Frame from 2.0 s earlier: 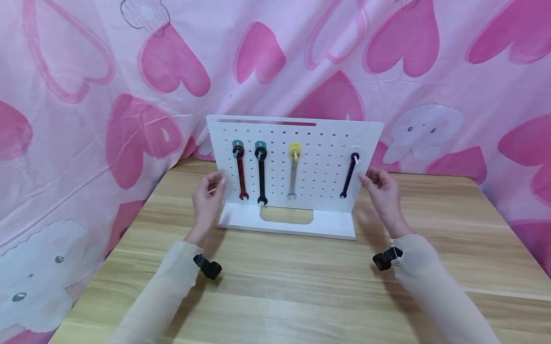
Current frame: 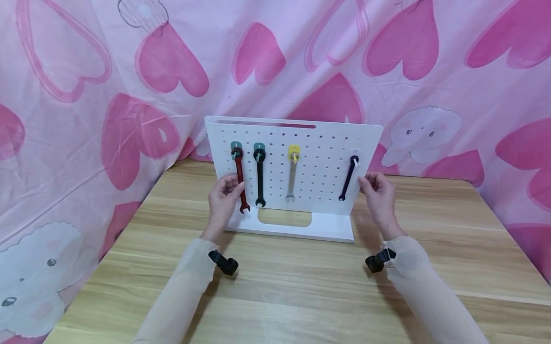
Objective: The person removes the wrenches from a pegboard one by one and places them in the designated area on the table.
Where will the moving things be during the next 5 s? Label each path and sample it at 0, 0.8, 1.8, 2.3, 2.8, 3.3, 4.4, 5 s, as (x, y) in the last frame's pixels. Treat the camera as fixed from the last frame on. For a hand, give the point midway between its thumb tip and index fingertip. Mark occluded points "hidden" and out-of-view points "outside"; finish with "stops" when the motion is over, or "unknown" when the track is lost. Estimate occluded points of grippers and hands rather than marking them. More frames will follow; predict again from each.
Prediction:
red wrench: (241, 183) (240, 192) (218, 189) (201, 199) (198, 210) (198, 214) stops
left hand: (241, 180) (239, 189) (216, 186) (200, 195) (199, 207) (198, 209) stops

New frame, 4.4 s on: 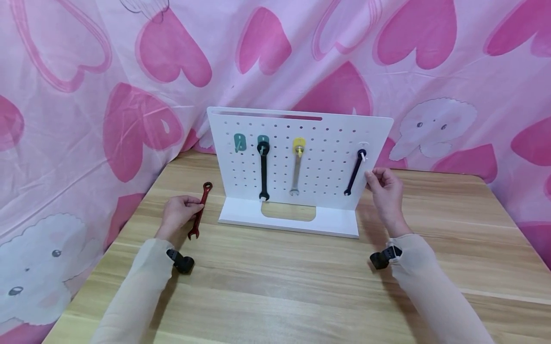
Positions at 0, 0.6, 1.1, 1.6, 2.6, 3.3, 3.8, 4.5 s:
left hand: (200, 206) (200, 207) (200, 207) (204, 194) (260, 179) stops

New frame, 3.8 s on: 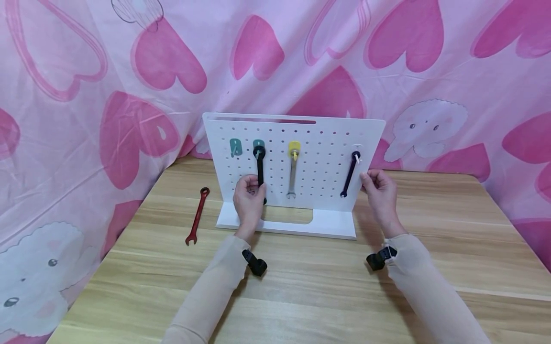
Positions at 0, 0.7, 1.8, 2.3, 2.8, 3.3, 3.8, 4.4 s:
black wrench: (261, 176) (261, 177) (261, 184) (260, 186) (260, 186) (260, 188) (259, 190) (258, 194)
left hand: (260, 182) (260, 182) (261, 188) (261, 190) (261, 191) (260, 193) (259, 196) (258, 199)

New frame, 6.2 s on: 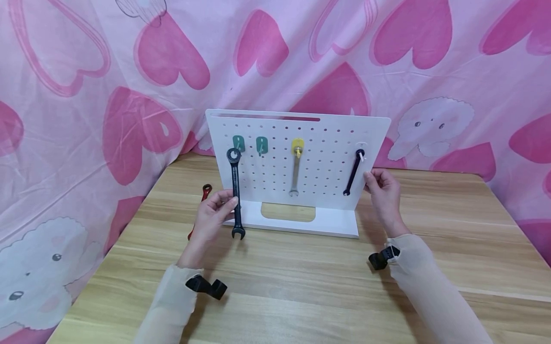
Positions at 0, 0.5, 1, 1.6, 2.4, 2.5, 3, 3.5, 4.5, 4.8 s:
black wrench: (236, 193) (214, 195) (196, 202) (187, 207) (185, 214) stops
left hand: (236, 197) (213, 198) (195, 204) (185, 207) (183, 211) (183, 211) (183, 213) (184, 213) (183, 213) (182, 206)

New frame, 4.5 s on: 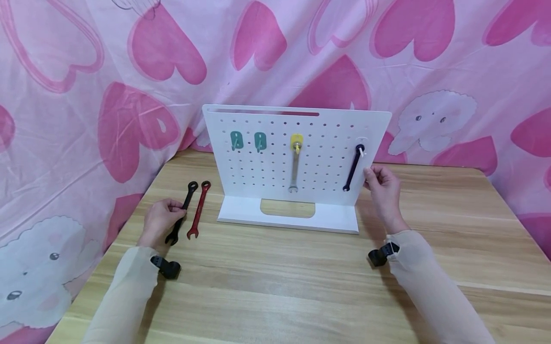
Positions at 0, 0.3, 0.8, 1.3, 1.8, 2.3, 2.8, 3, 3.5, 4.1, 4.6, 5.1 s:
silver wrench: (294, 168) (294, 168) (294, 168) (294, 168) (294, 168) (295, 169) (296, 169) (296, 169) (295, 170) (296, 171) (297, 174) (298, 181)
left hand: (181, 211) (180, 203) (242, 187) (279, 182) (291, 179) (295, 178) (296, 178) (296, 178) (296, 179) (297, 180) (298, 184) (299, 191)

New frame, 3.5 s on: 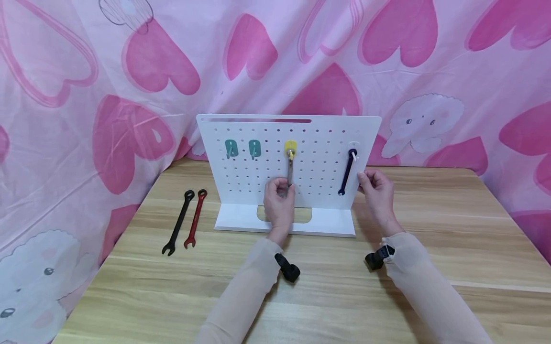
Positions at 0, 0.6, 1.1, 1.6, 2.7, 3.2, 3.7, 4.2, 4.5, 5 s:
silver wrench: (290, 175) (291, 176) (292, 179) (293, 186) (293, 195) (292, 196) (292, 195) (291, 195) stops
left hand: (291, 184) (292, 185) (294, 189) (294, 196) (293, 203) (293, 203) (292, 202) (292, 200) (292, 200) (288, 200)

